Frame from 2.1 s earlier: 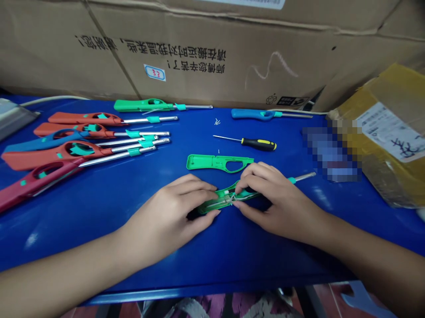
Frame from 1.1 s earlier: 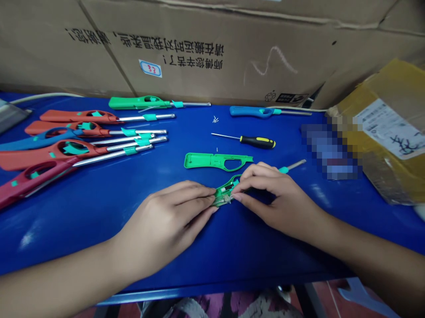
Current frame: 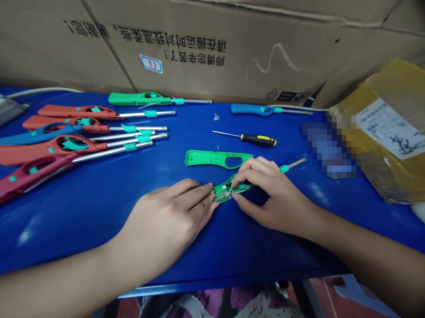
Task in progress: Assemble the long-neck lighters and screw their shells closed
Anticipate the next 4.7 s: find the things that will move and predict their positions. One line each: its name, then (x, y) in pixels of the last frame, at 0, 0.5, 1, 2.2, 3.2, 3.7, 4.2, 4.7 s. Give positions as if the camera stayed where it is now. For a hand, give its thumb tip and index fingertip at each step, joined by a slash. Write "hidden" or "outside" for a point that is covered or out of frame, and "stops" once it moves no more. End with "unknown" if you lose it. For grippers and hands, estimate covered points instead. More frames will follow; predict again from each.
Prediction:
green long-neck lighter body: (227, 191) (226, 184) (229, 185) (225, 189) (226, 192) (230, 191) (235, 187) (231, 176)
left hand: (215, 209)/(216, 198) (210, 196)/(216, 184) (206, 216)/(219, 193) (197, 217)/(221, 196) (194, 221)/(220, 197) (211, 225)/(225, 196) (222, 228)/(232, 196) (222, 232)/(223, 179)
right hand: (238, 192)/(235, 192) (253, 173)/(250, 166) (252, 176)/(248, 170) (232, 192)/(229, 194) (233, 189)/(234, 187) (233, 187)/(235, 180) (245, 174)/(245, 174) (261, 175)/(257, 173)

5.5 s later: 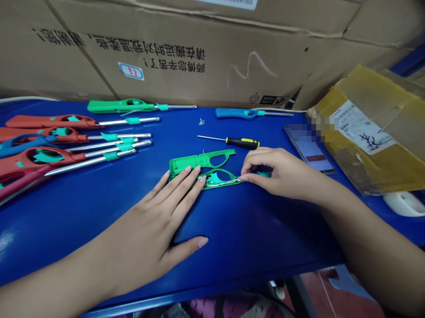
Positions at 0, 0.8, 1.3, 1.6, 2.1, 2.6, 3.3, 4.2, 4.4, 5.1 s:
left hand: (204, 239)/(210, 184) (203, 239)/(215, 188) (209, 235)/(214, 185) (210, 229)/(216, 185) (203, 218)/(213, 190) (203, 218)/(214, 191) (200, 218)/(215, 190) (178, 166)/(175, 160) (174, 163)/(176, 157) (182, 178)/(191, 162)
right hand: (240, 177)/(246, 181) (224, 180)/(235, 178) (220, 183)/(225, 173) (220, 183)/(225, 175) (220, 183)/(224, 175) (221, 182)/(223, 174) (217, 183)/(225, 176) (237, 161)/(231, 144) (236, 160)/(230, 157) (247, 167)/(238, 161)

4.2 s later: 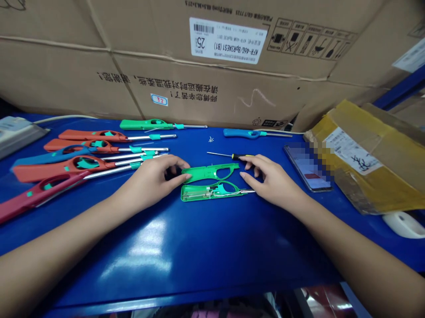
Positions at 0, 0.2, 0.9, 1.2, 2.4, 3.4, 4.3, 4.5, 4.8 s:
green lighter shell cover: (211, 171) (212, 173) (215, 177) (215, 186) (215, 188) (216, 189) (216, 189) (216, 191) (217, 184)
left hand: (194, 175)/(190, 171) (192, 173)/(192, 169) (198, 185)/(205, 173) (200, 197)/(208, 184) (203, 198)/(209, 184) (204, 201)/(206, 183) (202, 200)/(209, 188) (204, 203)/(212, 192) (207, 196)/(211, 184)
right hand: (242, 174)/(238, 159) (242, 173)/(237, 170) (251, 179)/(244, 173) (246, 191)/(243, 189) (247, 191)/(245, 190) (242, 191)/(241, 189) (240, 194)/(237, 188) (242, 194)/(238, 189) (242, 191)/(240, 186)

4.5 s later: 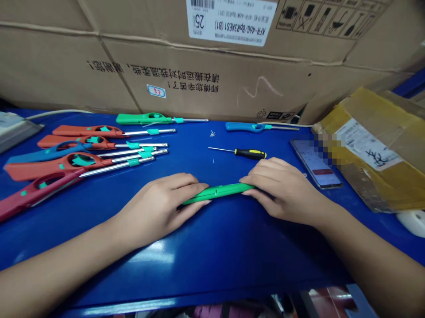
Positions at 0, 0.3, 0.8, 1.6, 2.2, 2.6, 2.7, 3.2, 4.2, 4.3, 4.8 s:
left hand: (205, 203)/(214, 191) (208, 195)/(212, 182) (211, 189)/(205, 172) (214, 195)/(209, 179) (215, 204)/(219, 188) (210, 209)/(224, 198) (208, 207)/(222, 196) (205, 196)/(215, 189) (210, 199)/(216, 182) (209, 201)/(216, 187) (207, 198)/(212, 185)
right hand: (246, 192)/(241, 187) (246, 190)/(243, 184) (237, 191)/(232, 178) (235, 192)/(228, 179) (230, 196)/(222, 187) (231, 199)/(225, 192) (231, 198)/(224, 192) (243, 190)/(239, 185) (234, 194)/(228, 180) (233, 195)/(227, 184) (237, 194)/(231, 185)

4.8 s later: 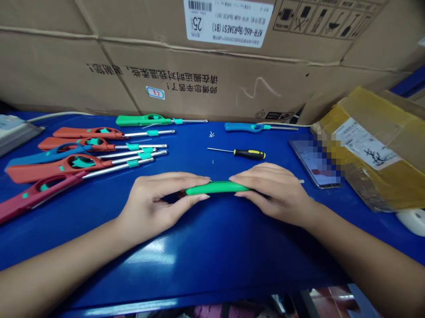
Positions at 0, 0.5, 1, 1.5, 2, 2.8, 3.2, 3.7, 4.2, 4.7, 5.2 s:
green long-neck lighter body: (220, 188) (219, 195) (221, 189) (216, 195) (210, 189) (215, 185) (217, 190) (224, 197) stops
green lighter shell cover: (219, 185) (218, 192) (219, 187) (214, 191) (209, 186) (214, 183) (215, 188) (222, 195) stops
black and yellow screwdriver: (244, 154) (244, 154) (244, 154) (244, 154) (244, 154) (243, 154) (244, 158) (253, 145) (258, 164) (255, 166) (268, 167)
small silver screw: (212, 162) (212, 162) (212, 162) (212, 162) (212, 162) (212, 162) (212, 162) (212, 162) (212, 162) (213, 164) (209, 184)
left hand: (206, 199)/(210, 186) (210, 201)/(215, 188) (207, 196)/(216, 185) (210, 202)/(212, 194) (206, 196)/(210, 185) (202, 193)/(211, 186) (202, 200)/(208, 185) (206, 202)/(212, 190) (210, 205)/(213, 191) (211, 206)/(215, 190) (208, 193)/(210, 183)
right hand: (236, 194)/(230, 185) (231, 199)/(226, 191) (240, 193)/(243, 189) (243, 192)/(236, 185) (242, 190)/(243, 189) (250, 167)/(248, 155) (252, 165)/(252, 156) (261, 151)/(258, 146) (261, 164)/(258, 159) (258, 164)/(254, 160) (285, 147)/(270, 158)

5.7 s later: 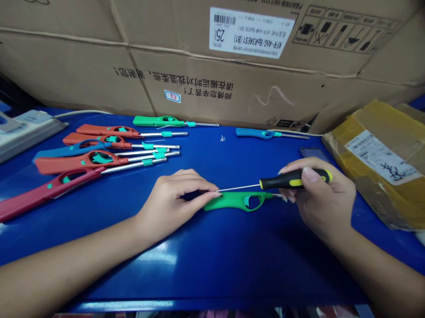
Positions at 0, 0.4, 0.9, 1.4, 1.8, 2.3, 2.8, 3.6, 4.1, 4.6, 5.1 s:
green long-neck lighter body: (239, 202) (237, 202) (238, 205) (236, 207) (237, 210) stops
green lighter shell cover: (237, 200) (235, 200) (235, 203) (233, 204) (235, 208) stops
black and yellow screwdriver: (279, 181) (278, 192) (280, 193) (276, 168) (243, 200) (242, 197) (241, 200) (237, 203) (235, 202) (211, 202) (196, 204)
small silver screw: (218, 191) (218, 194) (218, 195) (212, 205) hidden hidden hidden hidden hidden hidden hidden
left hand: (218, 195)/(222, 195) (218, 199)/(220, 199) (219, 200)/(220, 200) (216, 215)/(221, 190) (223, 225)/(224, 205) (224, 226)/(224, 206) (225, 228)/(224, 207) (226, 228)/(226, 207) (226, 227)/(226, 207) (225, 227)/(222, 209) unknown
right hand: (298, 168)/(284, 175) (294, 190)/(281, 183) (276, 195)/(284, 176) (291, 131)/(289, 140) (259, 169)/(265, 177) (256, 170)/(260, 176) (253, 176)/(257, 180) (251, 181)/(254, 184) (244, 183)/(249, 180) (231, 214)/(209, 166) (198, 212)/(189, 196)

